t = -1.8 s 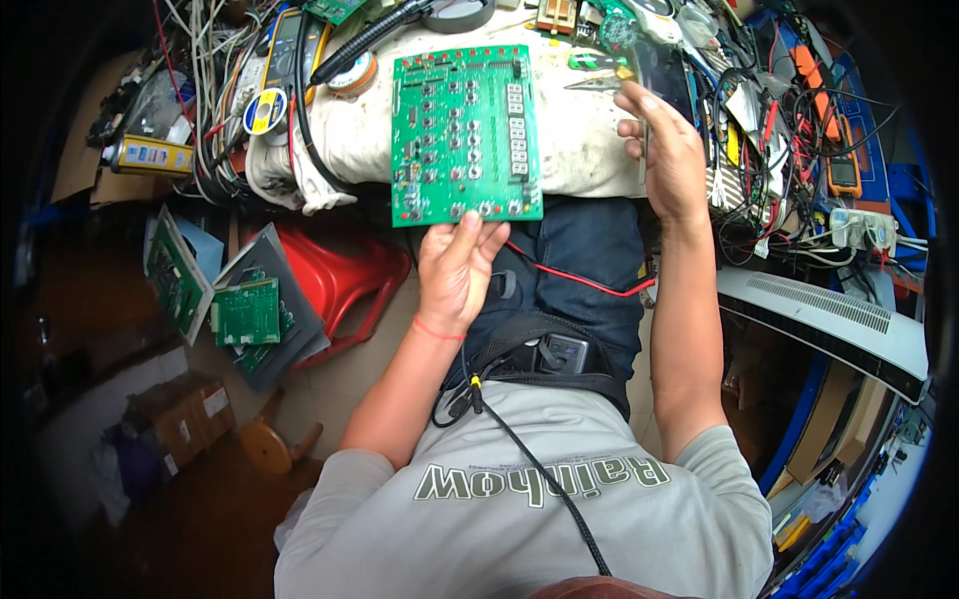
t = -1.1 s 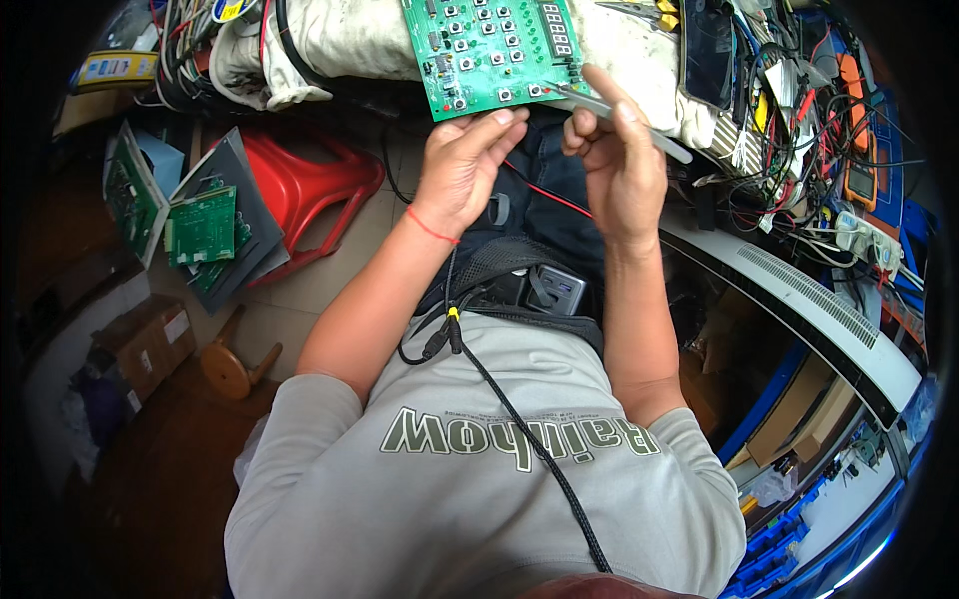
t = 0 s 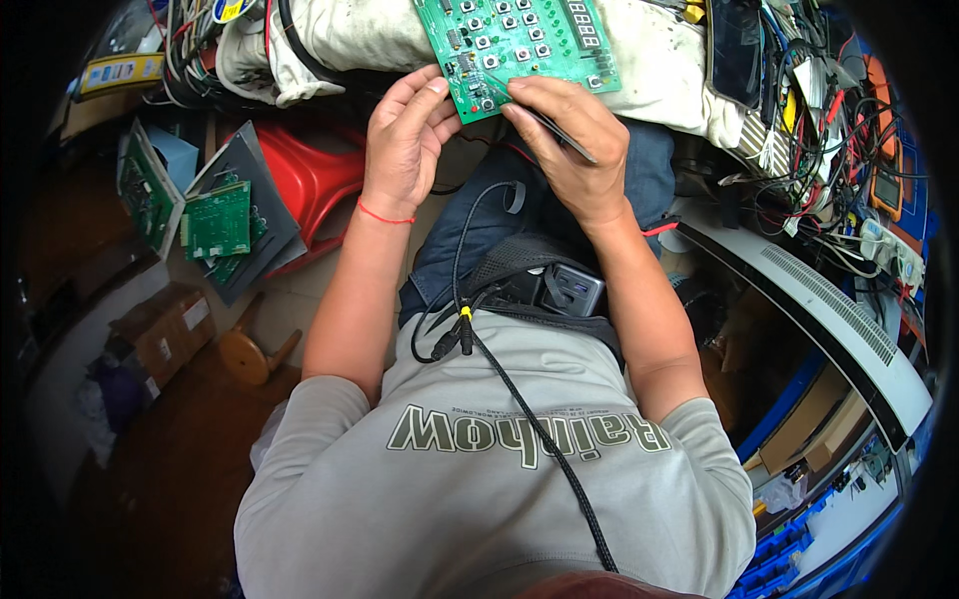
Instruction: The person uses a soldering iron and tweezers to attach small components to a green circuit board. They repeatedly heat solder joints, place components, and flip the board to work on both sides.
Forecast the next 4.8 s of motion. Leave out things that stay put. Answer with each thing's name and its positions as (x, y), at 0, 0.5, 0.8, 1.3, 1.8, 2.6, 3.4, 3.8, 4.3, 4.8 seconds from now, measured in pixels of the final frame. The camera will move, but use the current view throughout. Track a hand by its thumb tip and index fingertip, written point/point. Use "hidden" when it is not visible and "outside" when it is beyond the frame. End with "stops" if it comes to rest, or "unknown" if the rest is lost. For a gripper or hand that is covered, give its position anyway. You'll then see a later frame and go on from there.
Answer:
metal tweezers: (551, 129) (528, 127) (528, 128) (530, 126) (530, 128) (530, 131) (526, 125) (524, 126) stops

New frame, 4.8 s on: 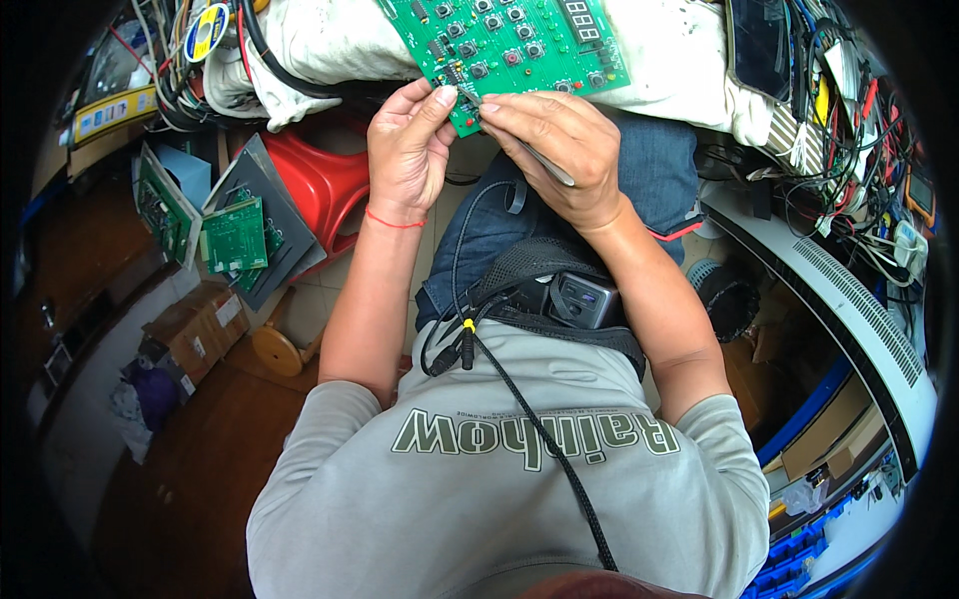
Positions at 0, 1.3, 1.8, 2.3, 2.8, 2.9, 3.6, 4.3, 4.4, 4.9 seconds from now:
green circuit board with buttons and digit display: (502, 39) (499, 37) (494, 30) (491, 30) (491, 30) (490, 30) (490, 27) (492, 23) (495, 20) (487, 8)
metal tweezers: (520, 139) (570, 126) (590, 123) (581, 133) (586, 130) (585, 130) (600, 126) (590, 123) (592, 112) (607, 89)
left hand: (441, 92)/(445, 72) (423, 87)/(436, 69) (431, 82)/(444, 62) (429, 81)/(438, 64) (431, 83)/(438, 65) (432, 83)/(438, 65) (424, 78)/(431, 62) (410, 92)/(415, 71) (449, 109)/(415, 77) (459, 123)/(436, 98)
right hand: (490, 126)/(490, 110) (535, 117)/(547, 96) (559, 116)/(573, 95) (545, 127)/(558, 106) (551, 123)/(564, 102) (552, 122)/(565, 101) (567, 120)/(578, 98) (586, 92)/(546, 99) (578, 84)/(541, 92) (543, 84)/(542, 95)

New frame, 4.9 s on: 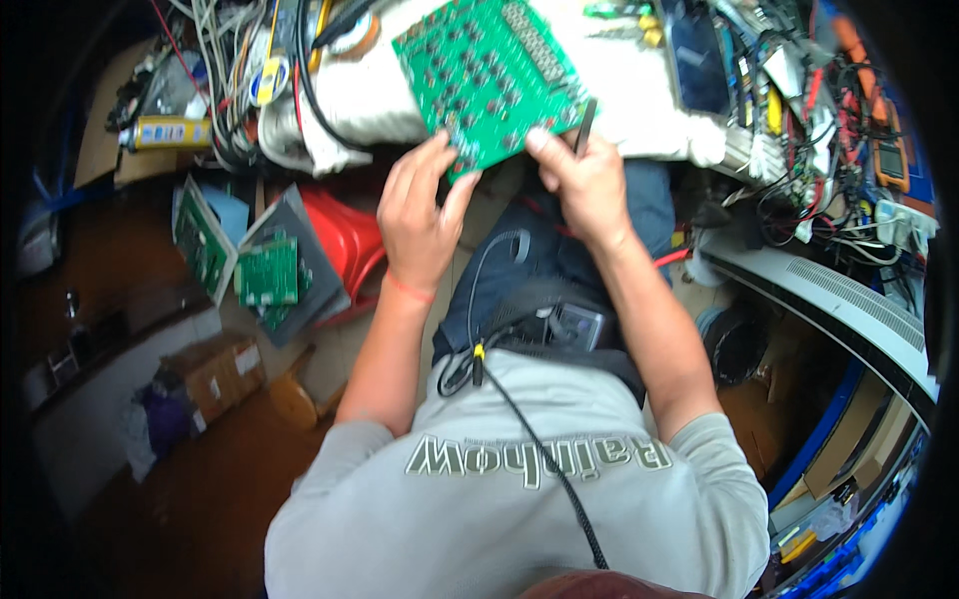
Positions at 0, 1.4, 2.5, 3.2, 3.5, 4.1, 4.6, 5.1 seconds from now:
green circuit board with buttons and digit display: (487, 81) (484, 77) (482, 87) (482, 89) (480, 83) (472, 89) (471, 93) (483, 85)
metal tweezers: (581, 138) (628, 119) (600, 68) (599, 67) (605, 72) (617, 84) stops
soldering iron: hidden hidden hidden hidden hidden outside outside (823, 24)
left hand: (469, 175)/(452, 153) (530, 136)/(525, 111) (523, 140)/(520, 115) (522, 143)/(520, 120) (519, 146)/(516, 120) (515, 157)/(512, 134) (516, 163)/(509, 135) (527, 142)/(527, 125)
right hand: (531, 138)/(533, 148) (620, 123)/(627, 97) (602, 80)/(601, 60) (606, 83)/(604, 62) (610, 80)/(621, 47) outside outside (871, 79)/(820, 20)

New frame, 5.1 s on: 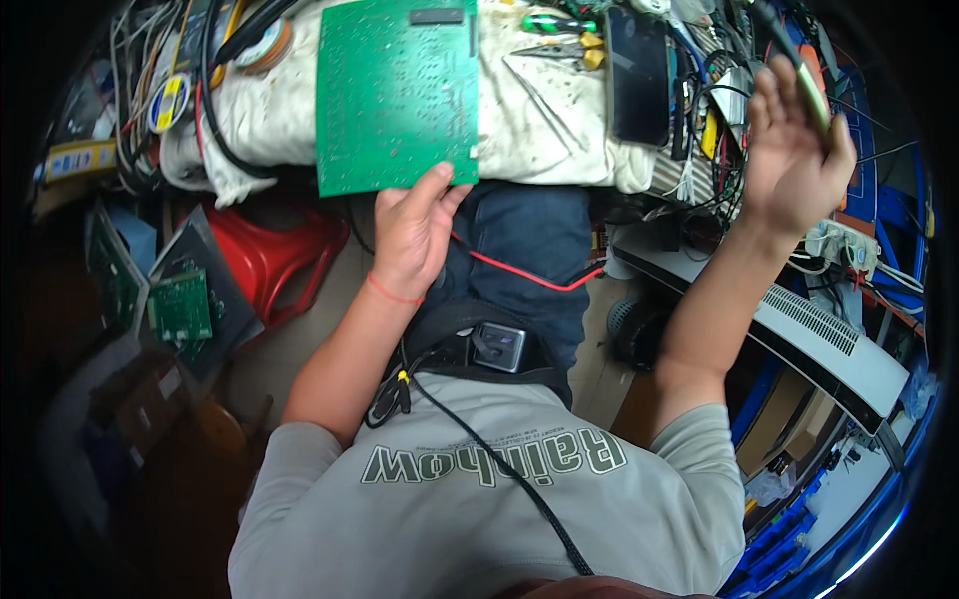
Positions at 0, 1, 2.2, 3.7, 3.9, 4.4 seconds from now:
soldering iron: (794, 63) (511, 229) (513, 226) (620, 223) (627, 229) (609, 238)
thin gray wire strand: hidden hidden hidden (176, 175) (183, 177) (249, 220)
left hand: (440, 166)/(442, 146) (445, 157)/(443, 141) (445, 158)/(443, 140) (281, 198)/(287, 180) (213, 178)/(214, 164) (282, 248)/(289, 238)
right hand: (834, 123)/(792, 60) (506, 248)/(515, 208) (507, 244)/(517, 206) (638, 251)/(630, 205) (644, 256)/(636, 210) (622, 266)/(618, 217)

